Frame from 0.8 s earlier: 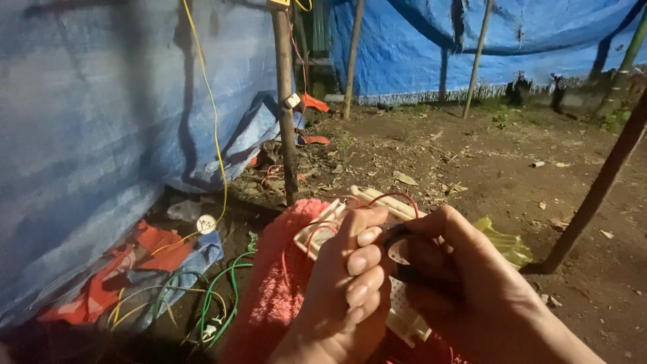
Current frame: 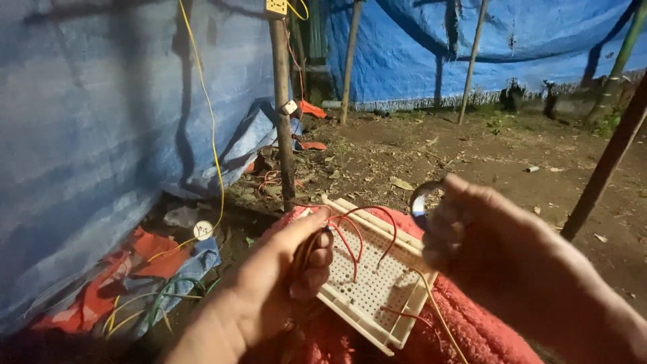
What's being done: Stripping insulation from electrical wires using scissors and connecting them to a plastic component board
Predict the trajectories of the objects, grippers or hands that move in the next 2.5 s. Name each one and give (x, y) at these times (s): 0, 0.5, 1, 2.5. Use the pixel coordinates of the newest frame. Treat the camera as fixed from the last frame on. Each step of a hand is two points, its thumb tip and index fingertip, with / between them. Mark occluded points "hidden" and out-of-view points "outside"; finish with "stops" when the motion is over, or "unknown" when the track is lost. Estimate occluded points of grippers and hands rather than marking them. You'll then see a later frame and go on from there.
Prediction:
black electrical tape roll: (427, 205) (387, 207) (380, 212) (476, 217)
yellow wire: (301, 258) (260, 306) hidden (239, 225)
white plastic component board with red wires: (372, 275) (368, 285) (368, 278) (391, 273)
left hand: (325, 213)/(324, 243) (333, 207)/(339, 255) (339, 232)/(341, 222) (220, 146)/(240, 160)
right hand: (475, 200)/(461, 213) (364, 239)/(348, 222) (365, 227)/(358, 243) (499, 235)/(470, 207)

